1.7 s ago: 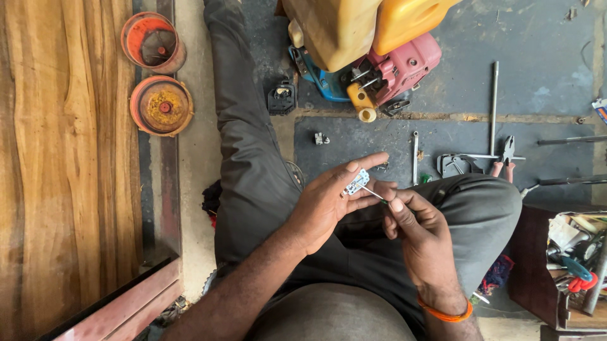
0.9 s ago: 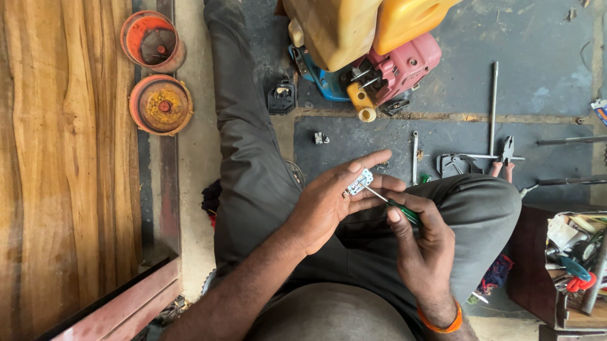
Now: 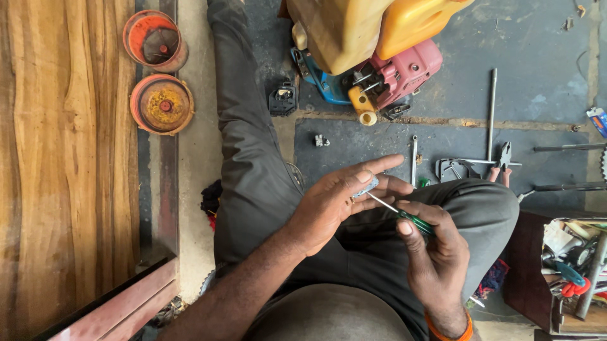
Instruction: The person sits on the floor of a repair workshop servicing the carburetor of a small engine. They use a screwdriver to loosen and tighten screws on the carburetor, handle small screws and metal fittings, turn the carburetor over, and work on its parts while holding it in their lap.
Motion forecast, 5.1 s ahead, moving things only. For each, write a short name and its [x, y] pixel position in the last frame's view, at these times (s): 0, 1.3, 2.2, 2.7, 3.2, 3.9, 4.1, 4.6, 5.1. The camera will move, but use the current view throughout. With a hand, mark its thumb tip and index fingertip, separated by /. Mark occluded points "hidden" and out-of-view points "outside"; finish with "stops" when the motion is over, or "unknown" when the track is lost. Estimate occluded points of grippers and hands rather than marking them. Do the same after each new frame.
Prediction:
left hand: [364, 172]/[398, 161] [369, 184]/[400, 165] [365, 173]/[399, 161] [360, 170]/[394, 159] [358, 170]/[392, 158] [358, 171]/[391, 160] [356, 168]/[388, 155] stops

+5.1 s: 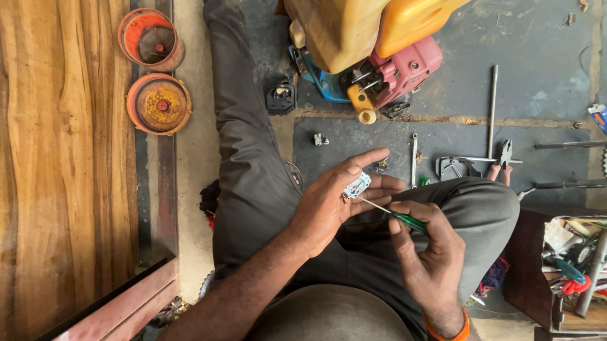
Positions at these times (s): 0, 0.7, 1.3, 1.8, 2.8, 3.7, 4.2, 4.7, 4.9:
green-handled screwdriver: [394, 214] [396, 212] [397, 213] [406, 216] [405, 217] [403, 215] [403, 215] [400, 210] [398, 209]
silver carburetor plate with holes: [357, 186] [360, 191] [360, 191] [362, 193] [365, 198] [366, 199] [365, 199] stops
left hand: [357, 166]/[387, 153] [359, 171]/[391, 158] [359, 171]/[389, 157] [372, 185]/[395, 159] [370, 184]/[397, 162] [368, 185]/[398, 165] [367, 184]/[397, 166] [366, 174]/[394, 166] [362, 174]/[389, 168]
right hand: [394, 222]/[400, 207] [395, 219]/[400, 206] [397, 219]/[402, 205] [405, 226]/[413, 211] [406, 226]/[412, 209] [402, 222]/[408, 208] [401, 222]/[407, 207] [402, 217]/[404, 203] [398, 214]/[401, 201]

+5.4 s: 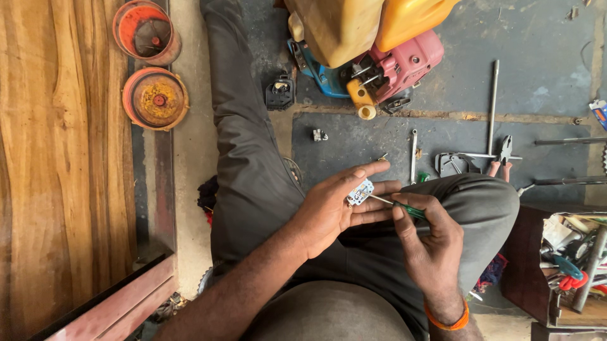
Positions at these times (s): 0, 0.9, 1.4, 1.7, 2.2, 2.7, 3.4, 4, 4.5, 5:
green-handled screwdriver: [397, 205] [402, 205] [401, 205] [402, 205] [399, 208] [398, 205] [450, 180] [436, 126] [387, 161] [382, 158]
silver carburetor plate with holes: [360, 192] [362, 193] [362, 195] [364, 196] [363, 198] [362, 197] [350, 184] [344, 178] [335, 171] [330, 163]
left hand: [359, 171]/[387, 165] [363, 170]/[392, 164] [363, 171]/[393, 168] [366, 171]/[394, 171] [365, 172]/[394, 180] [363, 170]/[392, 179] [353, 176]/[372, 175] [345, 174]/[365, 164] [336, 166]/[353, 151] [329, 161]/[347, 137]
right hand: [397, 208]/[399, 197] [407, 208]/[404, 199] [402, 209]/[400, 199] [402, 209]/[399, 200] [400, 210]/[398, 205] [400, 207]/[396, 202] [454, 178]/[453, 174] [428, 121]/[421, 129] [385, 162]/[387, 157] [380, 164]/[382, 160]

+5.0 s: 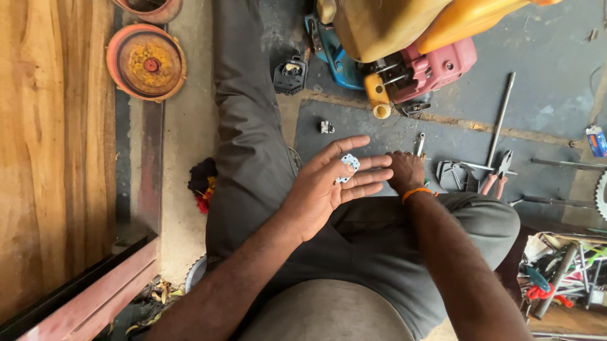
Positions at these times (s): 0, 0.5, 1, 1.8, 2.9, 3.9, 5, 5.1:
green-handled screwdriver: [386, 158] [382, 154] [379, 151] [399, 175] [418, 189] [438, 203] [451, 219] [452, 220]
silver carburetor plate with holes: [347, 168] [340, 180] [336, 179] [350, 177] [367, 194] [383, 200] [408, 212] [410, 212]
black carburetor cover with yellow primer bulb: hidden hidden [376, 165] [396, 196] [402, 208] [428, 229] [441, 239] [442, 238]
left hand: [348, 167]/[368, 142] [339, 167]/[363, 144] [337, 162]/[356, 152] [369, 177]/[375, 168] [378, 176]/[389, 178] [382, 187]/[404, 167] [407, 203]/[425, 167] [408, 204]/[427, 168]
right hand: [382, 163]/[384, 159] [381, 160]/[383, 160] [369, 156]/[373, 153] [386, 186]/[391, 183] [391, 202]/[398, 177] [413, 218]/[426, 201] [422, 228]/[440, 210] [423, 228]/[442, 210]

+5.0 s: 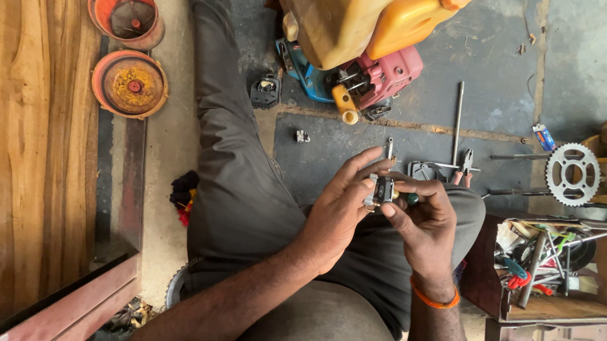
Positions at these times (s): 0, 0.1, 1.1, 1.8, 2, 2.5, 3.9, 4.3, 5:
green-handled screwdriver: [411, 197] [412, 198] [415, 204] [425, 212] [428, 212] [429, 213] [408, 199] [409, 201] [404, 190]
silver carburetor plate with holes: [371, 191] [372, 191] [378, 194] [385, 200] [387, 199] [388, 199] [383, 190] [382, 189] [390, 198]
black carburetor cover with yellow primer bulb: [386, 190] [387, 190] [388, 195] [395, 202] [396, 201] [398, 202] [392, 192] [392, 191] [393, 200]
left hand: [368, 182]/[381, 152] [369, 182]/[383, 152] [373, 187]/[387, 156] [383, 196]/[398, 157] [383, 196]/[399, 157] [385, 195]/[402, 156] [387, 193]/[395, 155] [384, 193]/[391, 157] [394, 223]/[390, 172]
right hand: [387, 209]/[400, 190] [388, 208]/[402, 190] [393, 208]/[401, 194] [400, 213]/[409, 196] [400, 214]/[410, 197] [400, 216]/[410, 198] [391, 211]/[402, 193] [392, 208]/[397, 187] [407, 210]/[391, 188]

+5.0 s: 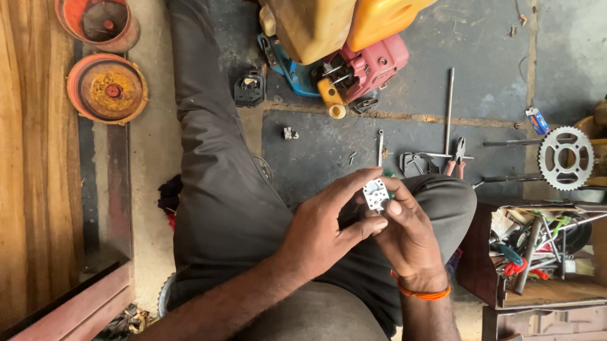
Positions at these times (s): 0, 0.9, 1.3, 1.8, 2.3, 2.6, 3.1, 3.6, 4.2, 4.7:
green-handled screwdriver: [391, 185] [390, 197] [388, 196] [391, 196] [421, 184] hidden hidden hidden hidden [353, 181]
silver carburetor plate with holes: [376, 194] [358, 181] [347, 185] [348, 189] [346, 189] [337, 188] [329, 190] [312, 187] [320, 180] [321, 178]
black carburetor cover with yellow primer bulb: [378, 196] [365, 181] [359, 184] [358, 189] [349, 187] [341, 188] [333, 190] [316, 186] [326, 178] [329, 177]
left hand: [379, 220]/[372, 168] [354, 190]/[360, 160] [347, 187]/[360, 168] [349, 190]/[363, 167] [339, 179]/[355, 167] [334, 179]/[351, 168] [328, 192]/[340, 172] [313, 188]/[320, 175] [316, 178]/[324, 165] [322, 177]/[326, 161]
right hand: [393, 205]/[378, 183] [358, 202]/[369, 174] [347, 208]/[370, 176] [368, 200]/[370, 184] [403, 181]/[397, 168] [330, 256]/[331, 226] [328, 263]/[320, 233] [312, 202]/[318, 170] [322, 190]/[329, 169] [334, 181]/[335, 171]

